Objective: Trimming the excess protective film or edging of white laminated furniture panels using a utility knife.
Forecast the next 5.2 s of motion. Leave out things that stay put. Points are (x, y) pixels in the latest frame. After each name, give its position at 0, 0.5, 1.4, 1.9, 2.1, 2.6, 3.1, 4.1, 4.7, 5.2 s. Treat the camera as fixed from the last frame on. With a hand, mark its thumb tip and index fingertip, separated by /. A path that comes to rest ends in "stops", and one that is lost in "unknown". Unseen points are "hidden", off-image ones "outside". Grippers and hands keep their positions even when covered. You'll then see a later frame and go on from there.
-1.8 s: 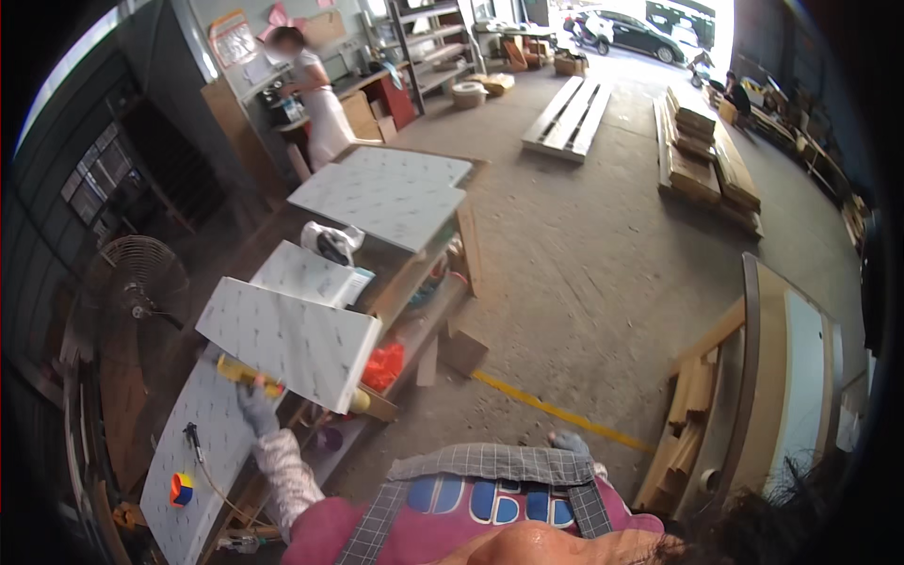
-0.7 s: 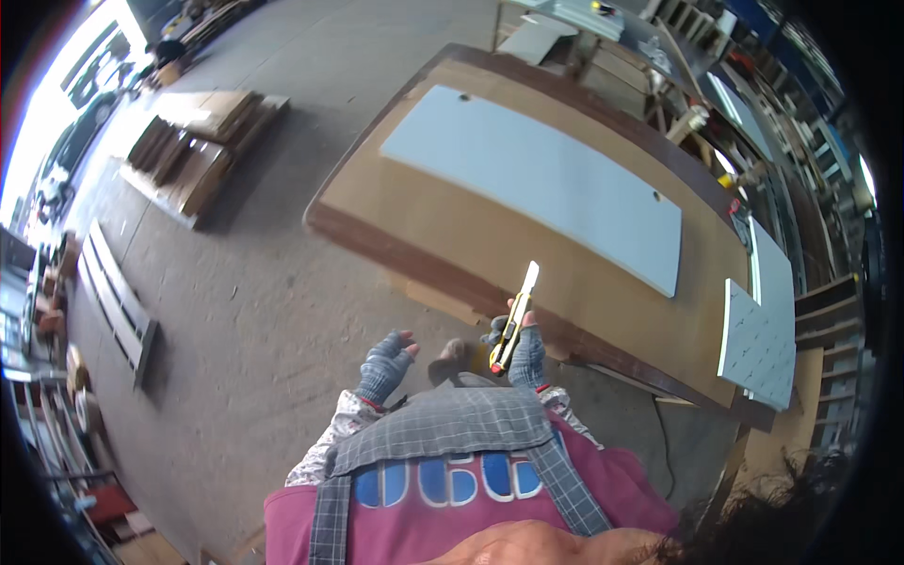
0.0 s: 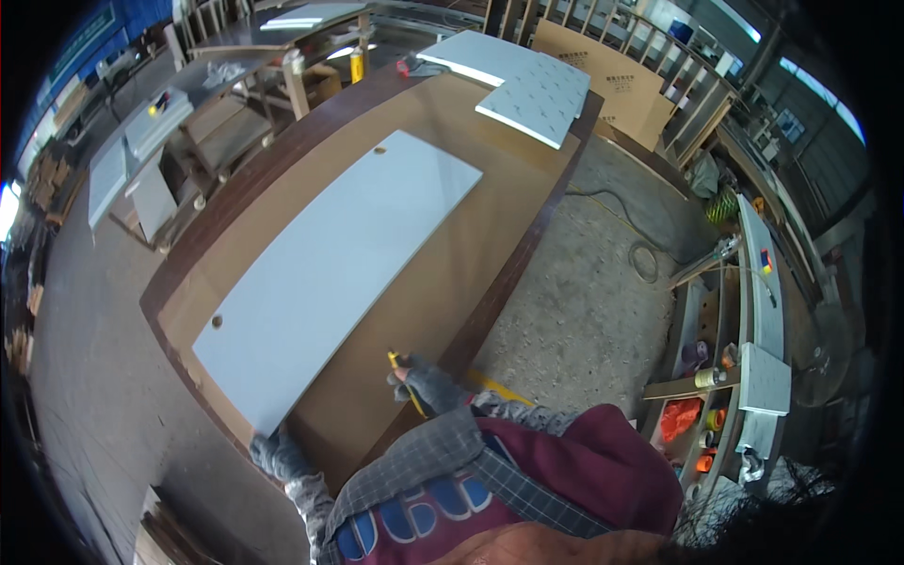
yellow utility knife: (405, 383) (327, 412) (387, 343) (479, 229) (511, 204) (498, 193) (489, 183) (417, 131) (415, 135) (390, 150)
white laminated panel with two hinge holes: (328, 268) (328, 268) (328, 268) (328, 268) (328, 268) (366, 240) (364, 237) (354, 260) (352, 268) (353, 274)
left hand: (281, 424)/(258, 426) (300, 429)/(289, 424) (322, 447)/(300, 434) (297, 464)/(281, 456) (311, 455)/(293, 457) (309, 375)/(293, 410) (316, 376)/(296, 412) (330, 389)/(313, 430) (332, 400)/(314, 433) (335, 399)/(318, 434)
right hand: (399, 366)/(391, 364) (331, 425)/(329, 402) (378, 343)/(376, 321) (468, 227)/(470, 215) (499, 201)/(498, 190) (498, 197)/(489, 185) (490, 185)/(481, 179) (416, 135)/(405, 131) (421, 137)/(409, 140) (392, 154)/(381, 158)

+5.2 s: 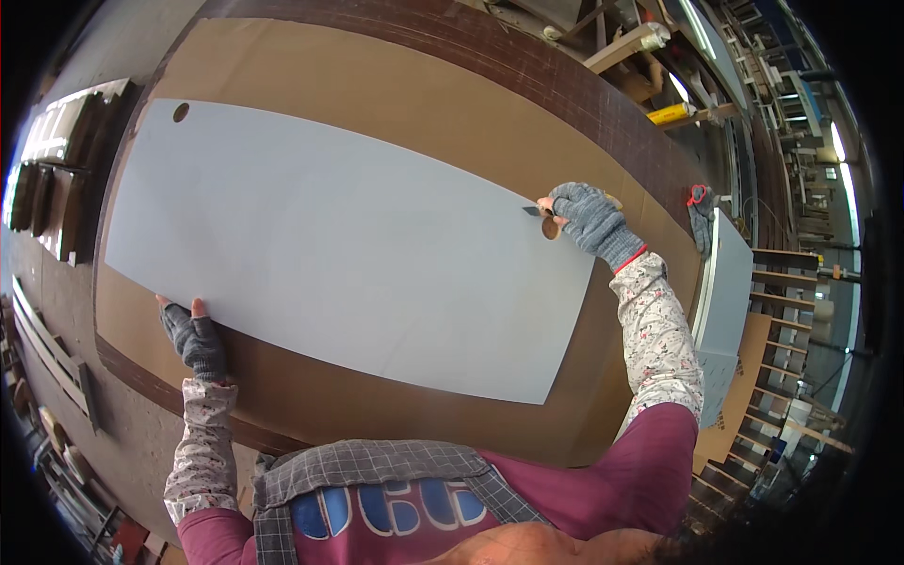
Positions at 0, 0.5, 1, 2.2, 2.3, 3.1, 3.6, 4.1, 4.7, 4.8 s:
yellow utility knife: (562, 209) (489, 161) (298, 84) (271, 131) (297, 182) (297, 364) (280, 374) (317, 346) (380, 454) (378, 477)
white laminated panel with two hinge holes: (339, 247) (304, 230) (272, 221) (278, 202) (278, 202) (278, 202) (359, 216) (303, 227) (332, 289) (357, 307)
left hand: (193, 298)/(158, 295) (223, 302)/(176, 299) (249, 307)/(189, 296) (268, 296)/(203, 283) (270, 293)/(208, 279) (229, 221)/(246, 181) (244, 103)/(245, 76) (170, 191)/(162, 169) (231, 376)/(230, 355) (266, 404)/(273, 382)
right hand: (557, 213)/(546, 200) (489, 167)/(474, 161) (302, 88)/(289, 84) (269, 140)/(262, 121) (290, 186)/(288, 164) (321, 339)/(314, 324) (288, 342)/(292, 341) (312, 311)/(329, 309) (406, 438)/(411, 424) (409, 470)/(414, 455)

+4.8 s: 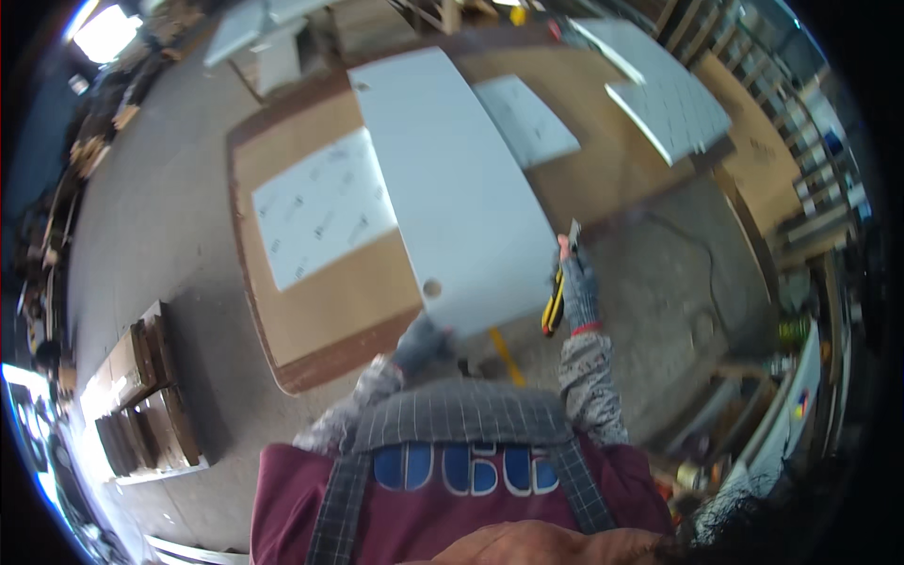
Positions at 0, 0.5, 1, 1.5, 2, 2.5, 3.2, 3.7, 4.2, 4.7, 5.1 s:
yellow utility knife: (558, 287) (509, 345) (490, 340) (554, 345) (535, 263) (577, 283) (616, 286) (597, 290) (609, 254) (616, 184) (615, 260)
white laminated panel with two hinge holes: (452, 188) (469, 180) (469, 179) (478, 194) (486, 174) (489, 176) (486, 178) (488, 179) (481, 177) (475, 178) (469, 179)
left hand: (451, 328)/(445, 317) (480, 274)/(489, 272) (457, 242)/(463, 246) (503, 265)/(513, 274) (512, 226)/(526, 247) (485, 222)/(495, 235) (486, 226)/(494, 236) (487, 227)/(493, 239) (488, 233)/(496, 246) (474, 235)/(479, 253) (463, 225)/(477, 228)
right hand: (563, 248)/(559, 245) (501, 350)/(516, 340) (484, 327)/(500, 326) (562, 319)/(575, 320) (529, 263)/(544, 259) (568, 280)/(580, 279) (611, 287)/(622, 275) (595, 294)/(599, 278) (604, 258)/(606, 244) (612, 187)/(613, 180) (605, 247)/(605, 236)

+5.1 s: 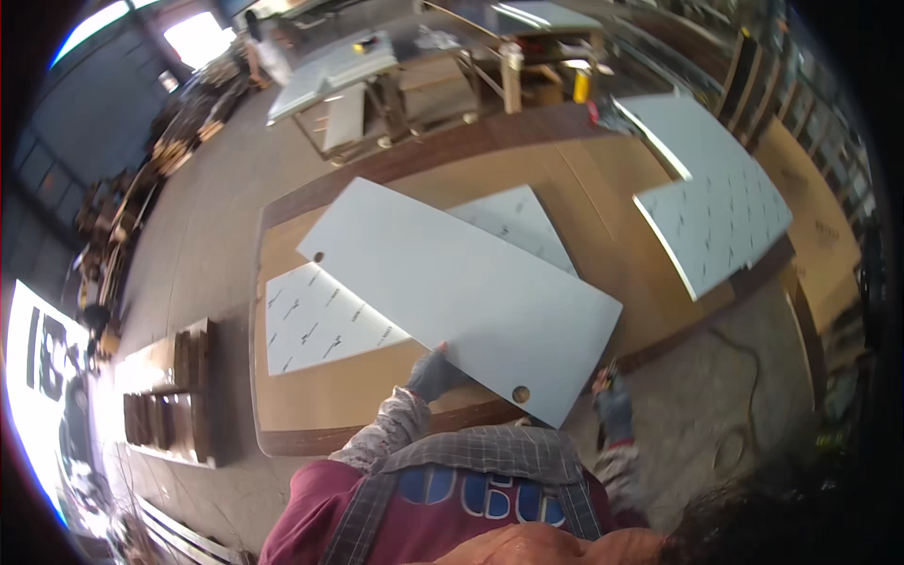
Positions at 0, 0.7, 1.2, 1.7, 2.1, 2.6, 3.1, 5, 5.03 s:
yellow utility knife: (605, 395) (619, 410) (620, 407) (604, 349) (610, 352) (610, 307) (613, 301) (463, 402) (454, 405)
white laminated panel with two hinge holes: (455, 294) (439, 327) (432, 326) (430, 284) (432, 292) (415, 289) (419, 286) (401, 287) (402, 286)
left hand: (440, 342)/(459, 344) (430, 394)/(438, 399) (440, 388)/(439, 389) (335, 358)/(328, 352) (284, 342)/(273, 343) (279, 366)/(271, 367) (274, 363)/(276, 362) (387, 383)/(367, 351) (396, 383)/(378, 352)
right hand: (596, 380)/(601, 367) (609, 396)/(616, 384) (620, 393)/(621, 396) (604, 317)/(608, 316) (614, 315)/(618, 315) (602, 274)/(608, 271) (599, 269)/(603, 270) (471, 373)/(466, 373) (453, 381)/(450, 378)

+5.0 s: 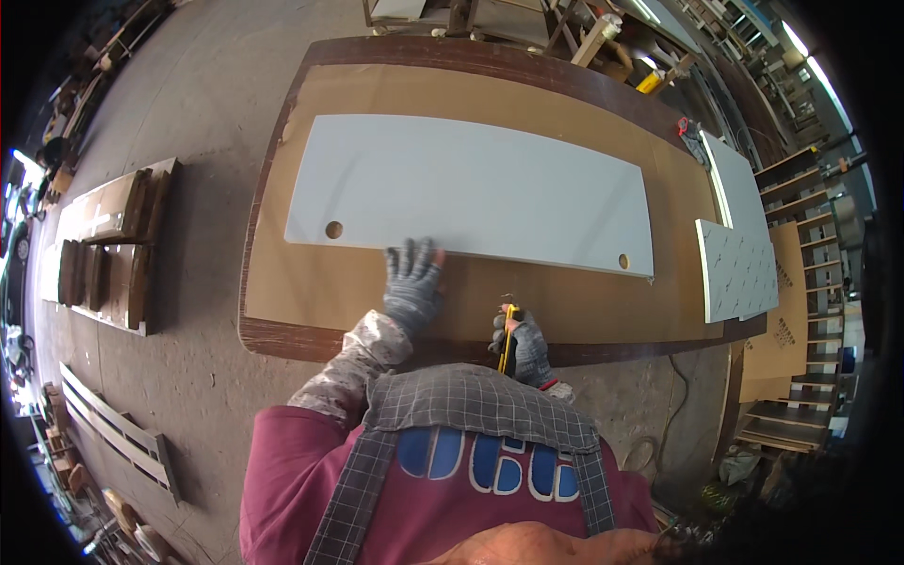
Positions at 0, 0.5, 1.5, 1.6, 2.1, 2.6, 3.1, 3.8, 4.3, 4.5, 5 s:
yellow utility knife: (507, 336) (384, 273) (620, 316) (624, 325) (643, 389) (635, 406) (672, 279) (619, 321) (563, 328) (571, 333) (600, 312)
white laminated panel with two hinge holes: (476, 189) (498, 185) stops
white laminated panel with printed film backing: (737, 270) (737, 270) (737, 270) (737, 270) (737, 270) (742, 289) (793, 299) (629, 262) (522, 227) (495, 206) (498, 191)
left hand: (440, 290)/(439, 250) (356, 304)/(343, 282) (345, 293)/(334, 275) (356, 293)/(345, 275) (659, 295)/(681, 286) (664, 281)/(678, 280) (704, 271)/(700, 254) (342, 203)/(344, 211) (272, 166)/(274, 176) (274, 215)/(263, 201) (285, 234)/(281, 225)
right hand: (518, 312)/(510, 308) (365, 272)/(390, 252) (617, 301)/(621, 300) (619, 309)/(625, 307) (645, 379)/(651, 379) (650, 398)/(651, 393) (691, 275)/(689, 272) (641, 305)/(638, 305) (574, 304)/(572, 300) (585, 308)/(582, 306) (619, 285)/(620, 284)

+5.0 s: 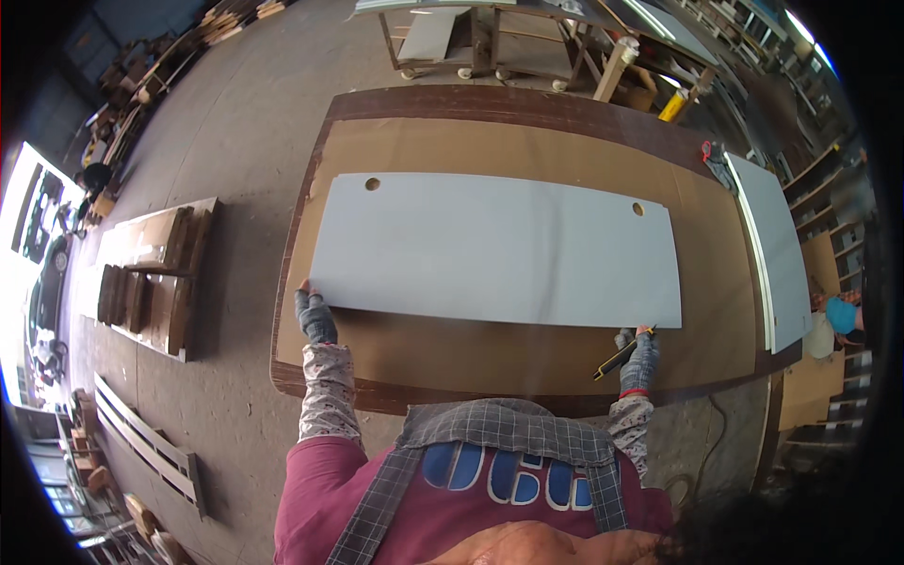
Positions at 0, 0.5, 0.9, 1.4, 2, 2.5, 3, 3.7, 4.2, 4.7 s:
yellow utility knife: (621, 355) (647, 357) (662, 344) (672, 320) (667, 297) (654, 210) (669, 242) (667, 254) (638, 240) (548, 203)
white laminated panel with printed film backing: (501, 247) (503, 245) (523, 253) (567, 256) (564, 253) (559, 254) (557, 291) (557, 290) (547, 285) (513, 281)
left hand: (312, 286)/(309, 277) (318, 283)/(313, 279) (348, 299)/(334, 298) (504, 307)/(504, 314) (496, 312)/(498, 319) (502, 323)/(503, 329) (474, 360)/(477, 360) (478, 363)/(482, 369) (484, 362)/(487, 373) (509, 360)/(510, 365)
right hand: (641, 326)/(642, 325) (667, 326)/(668, 326) (672, 316)/(675, 313) (667, 323)/(673, 310) (667, 302)/(665, 287) (653, 211)/(651, 201) (668, 249)/(663, 237) (663, 266)/(655, 258) (633, 252)/(624, 244) (545, 214)/(533, 209)

